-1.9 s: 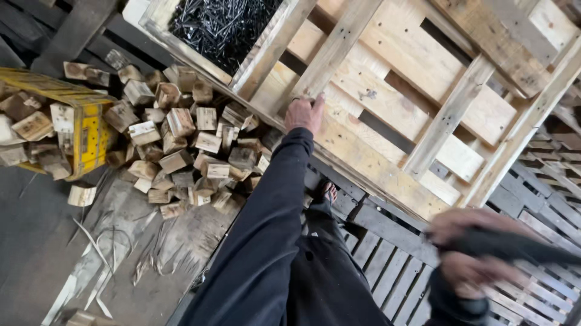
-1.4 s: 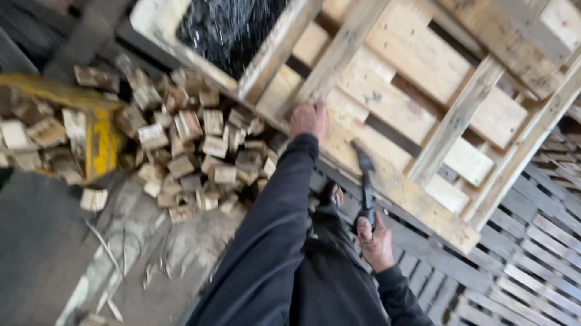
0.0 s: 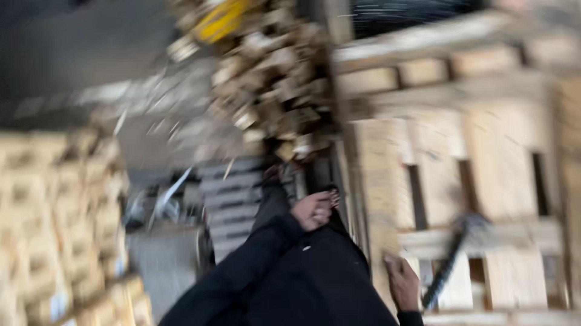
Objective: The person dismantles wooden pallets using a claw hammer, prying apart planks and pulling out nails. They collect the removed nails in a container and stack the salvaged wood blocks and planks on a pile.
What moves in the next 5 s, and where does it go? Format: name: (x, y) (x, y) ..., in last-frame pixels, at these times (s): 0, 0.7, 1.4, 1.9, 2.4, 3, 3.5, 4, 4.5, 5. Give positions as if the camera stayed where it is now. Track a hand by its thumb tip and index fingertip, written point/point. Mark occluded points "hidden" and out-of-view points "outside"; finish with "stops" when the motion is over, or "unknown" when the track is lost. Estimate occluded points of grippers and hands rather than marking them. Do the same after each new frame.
wooden plank with attached blocks: (379, 213) (190, 155) (54, 123) (48, 115) (75, 128) (89, 126) (90, 132) (94, 126) (108, 127) (97, 123)
left hand: (330, 189)/(327, 195) (174, 152)/(191, 151) (72, 153)/(72, 156) (67, 134)/(72, 137) (98, 157)/(103, 162) (107, 153)/(113, 158) (106, 184)/(115, 185) (112, 186)/(120, 186) (100, 180)/(109, 182) (71, 109)/(71, 109)
right hand: (387, 257)/(389, 254) (241, 162)/(248, 150) (60, 114)/(62, 110) (42, 111)/(43, 112) (70, 129)/(74, 128) (79, 129)/(81, 128) (68, 99)/(65, 93) (71, 97)/(66, 95) unknown

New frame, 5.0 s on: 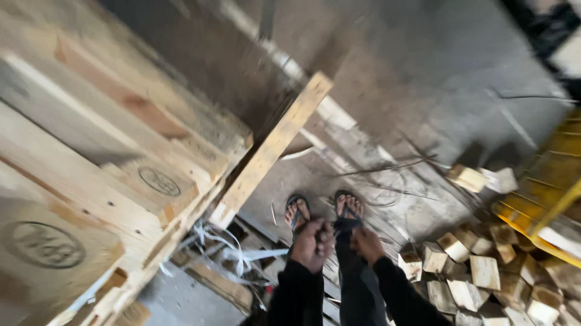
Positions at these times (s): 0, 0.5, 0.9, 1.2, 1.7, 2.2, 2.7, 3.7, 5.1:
left hand: (325, 214)/(328, 222) outside outside outside outside outside outside outside outside
right hand: (344, 214)/(342, 225) outside outside unknown

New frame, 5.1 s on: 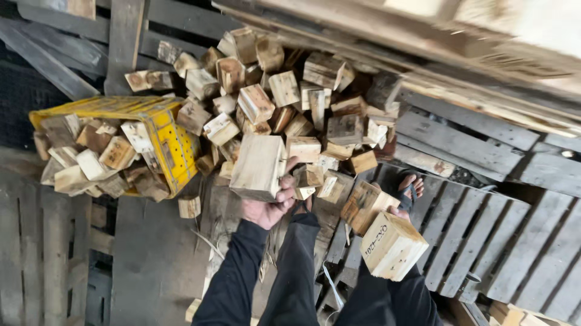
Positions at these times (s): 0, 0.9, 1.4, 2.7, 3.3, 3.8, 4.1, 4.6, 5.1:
pale wood block with black stamp: (393, 246) outside outside outside outside outside outside outside outside
greyish wood block with nails: (259, 166) outside outside stops
brown wood block: (368, 206) outside outside outside outside stops
left hand: (249, 170)/(296, 160) outside outside outside unknown
right hand: (400, 213)/(381, 201) outside outside outside outside outside outside outside outside

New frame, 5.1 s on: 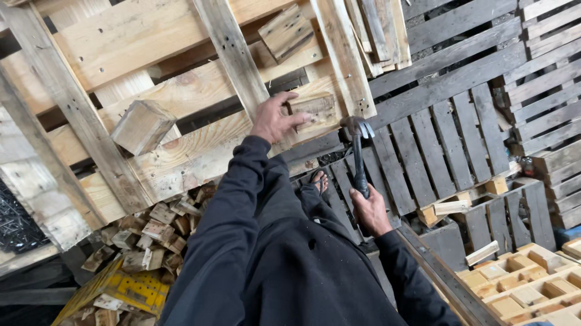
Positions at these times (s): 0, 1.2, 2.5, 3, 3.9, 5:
black claw hammer: (359, 161) (503, 211) (332, 150) (316, 151) (334, 174) (270, 138)
pale wood block with black stamp: (313, 113) (313, 110) (297, 56) stops
greyish wood block with nails: (143, 127) (143, 127) (136, 119) (215, 140) (225, 138) (228, 134)
left hand: (309, 123)/(295, 98) (315, 134)/(289, 91) (138, 123)/(117, 125) (236, 154)/(194, 144) (247, 154)/(207, 141) (249, 150)/(212, 135)
right hand: (353, 189)/(355, 192) (416, 193)/(401, 177) (334, 168)/(338, 181) (324, 175)/(326, 183) (303, 182)/(303, 172) (291, 158)/(303, 162)

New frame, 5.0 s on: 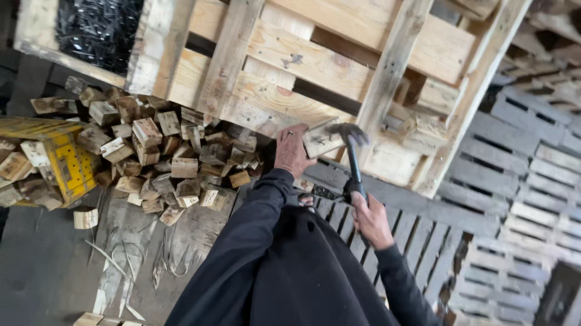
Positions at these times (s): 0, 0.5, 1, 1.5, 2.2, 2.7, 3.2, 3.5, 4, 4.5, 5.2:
black claw hammer: (354, 168) (358, 186) (346, 181) (336, 181) (337, 177) (431, 189) (429, 163) (330, 124) (348, 128) (343, 126) (310, 158)
greyish wood block with nails: (323, 138) (285, 109) (256, 115) (289, 124) (284, 123) (273, 112) (276, 111) (274, 108) (275, 106) (273, 107) (268, 115)
left hand: (316, 158)/(304, 125) (293, 128)/(265, 119) (273, 130)/(236, 123) (306, 150)/(266, 128) (291, 152)/(260, 106) (289, 136)/(249, 106) (289, 139)/(249, 105) (291, 135)/(246, 103) (290, 132)/(248, 99) (290, 129)/(244, 98) (288, 138)/(237, 111)
right hand: (355, 193)/(355, 202) (357, 214)/(354, 220) (344, 200)/(344, 210) (334, 201)/(336, 209) (337, 199)/(340, 209) (355, 199)/(348, 186) (342, 173)/(339, 165) (329, 159)/(332, 165) (343, 162)/(341, 166) (341, 164)/(342, 171) (321, 192)/(319, 202)

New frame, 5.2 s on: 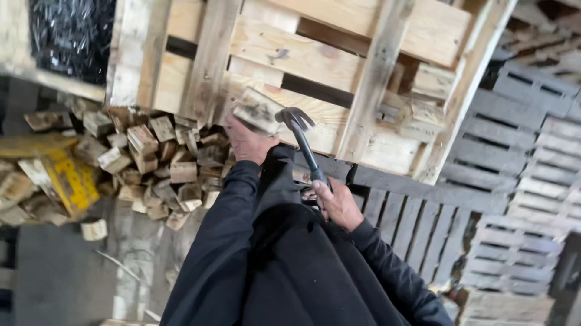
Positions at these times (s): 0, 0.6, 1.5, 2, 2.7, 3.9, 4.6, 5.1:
black claw hammer: (306, 152) (381, 214) (341, 160) (334, 158) (357, 161) (334, 55) stops
pale wood block with black stamp: (420, 120) (420, 120) (420, 120) (420, 120) (420, 120) (416, 132) (409, 181) (399, 175)
greyish wood block with nails: (259, 111) (311, 137) (310, 132) (312, 133) (312, 131) (318, 149) (313, 138) (317, 145)
left hand: (282, 134)/(227, 111) (286, 118)/(311, 148) (317, 153)/(288, 133) (318, 155)/(289, 132) (313, 157)/(289, 136) (316, 169)/(310, 129) (311, 159)/(307, 117) (305, 167)/(325, 134)
right hand: (318, 187)/(318, 197) (370, 234)/(363, 242) (347, 195)/(350, 192) (343, 193)/(349, 192) (356, 189)/(355, 193) (388, 147)/(417, 135) (374, 189)/(424, 183) (369, 178)/(417, 174)

